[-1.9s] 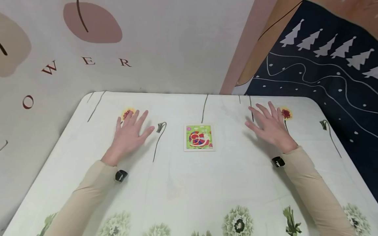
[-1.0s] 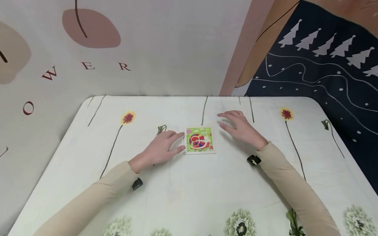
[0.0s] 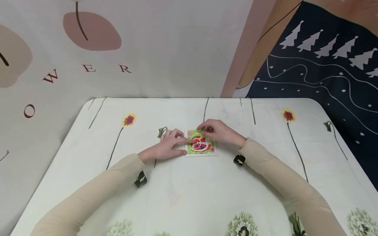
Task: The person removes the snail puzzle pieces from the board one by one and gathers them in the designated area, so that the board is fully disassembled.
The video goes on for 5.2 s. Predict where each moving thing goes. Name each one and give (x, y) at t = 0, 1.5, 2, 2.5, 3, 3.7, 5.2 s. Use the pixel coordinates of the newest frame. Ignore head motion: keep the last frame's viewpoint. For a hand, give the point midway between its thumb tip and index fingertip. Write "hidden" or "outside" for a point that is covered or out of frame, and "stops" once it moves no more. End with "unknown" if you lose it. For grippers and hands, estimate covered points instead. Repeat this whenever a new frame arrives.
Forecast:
green corner puzzle piece with pink flower: (191, 134) (192, 134) (192, 133) (192, 133) (193, 132) (207, 130) (234, 129)
right hand: (195, 132) (187, 133) (187, 132) (186, 131) (188, 130) (202, 126) (229, 124)

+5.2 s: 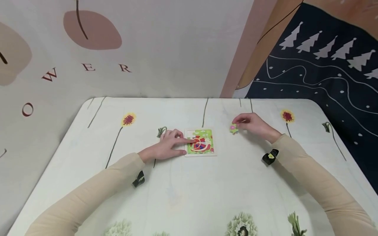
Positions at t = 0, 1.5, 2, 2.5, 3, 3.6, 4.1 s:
right hand: (229, 124) (231, 124) (227, 122) (217, 123) (205, 123) (196, 124) (192, 131)

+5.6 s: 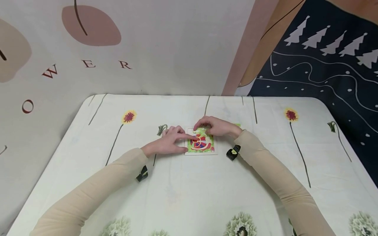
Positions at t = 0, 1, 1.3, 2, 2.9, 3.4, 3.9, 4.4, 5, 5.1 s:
green edge puzzle piece: (200, 132) (200, 132) (200, 131) (199, 132) (211, 127) (225, 129) (236, 127) (247, 127) stops
right hand: (195, 132) (195, 130) (195, 129) (195, 128) (209, 123) (223, 125) (233, 122) (244, 123) stops

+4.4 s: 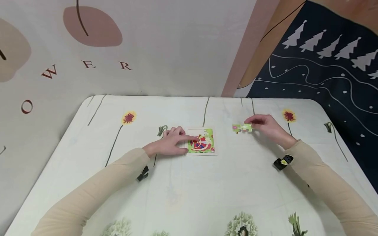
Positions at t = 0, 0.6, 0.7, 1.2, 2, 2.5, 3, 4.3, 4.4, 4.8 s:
left hand: (188, 145) (188, 145) (188, 145) (188, 146) (188, 145) (191, 145) (198, 144) stops
right hand: (243, 123) (243, 124) (242, 124) (242, 124) (242, 120) (232, 120) (222, 121) (205, 129) stops

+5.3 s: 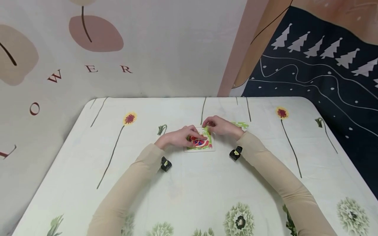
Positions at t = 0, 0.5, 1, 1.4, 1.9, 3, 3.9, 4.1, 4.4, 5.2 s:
light green corner puzzle piece: (207, 132) (206, 130) (210, 131) (219, 131) (227, 130) (248, 125) (252, 126) stops
right hand: (200, 128) (201, 128) (206, 126) (215, 127) (223, 125) (243, 119) (249, 122) (249, 122) (248, 121) (242, 124)

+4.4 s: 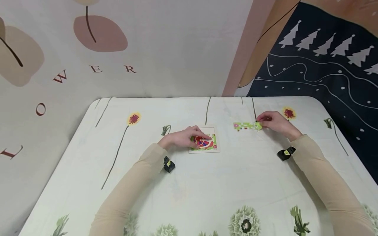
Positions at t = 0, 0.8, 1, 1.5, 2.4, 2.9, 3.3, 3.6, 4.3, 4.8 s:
green and white puzzle piece with red tab: (213, 138) (213, 138) (213, 138) (213, 138) (213, 138) (213, 139) (212, 138) (212, 138) (216, 137) (225, 135)
right hand: (253, 122) (247, 124) (242, 126) (225, 132) (209, 136) (210, 136) (210, 136) (210, 136) (215, 132) (224, 131)

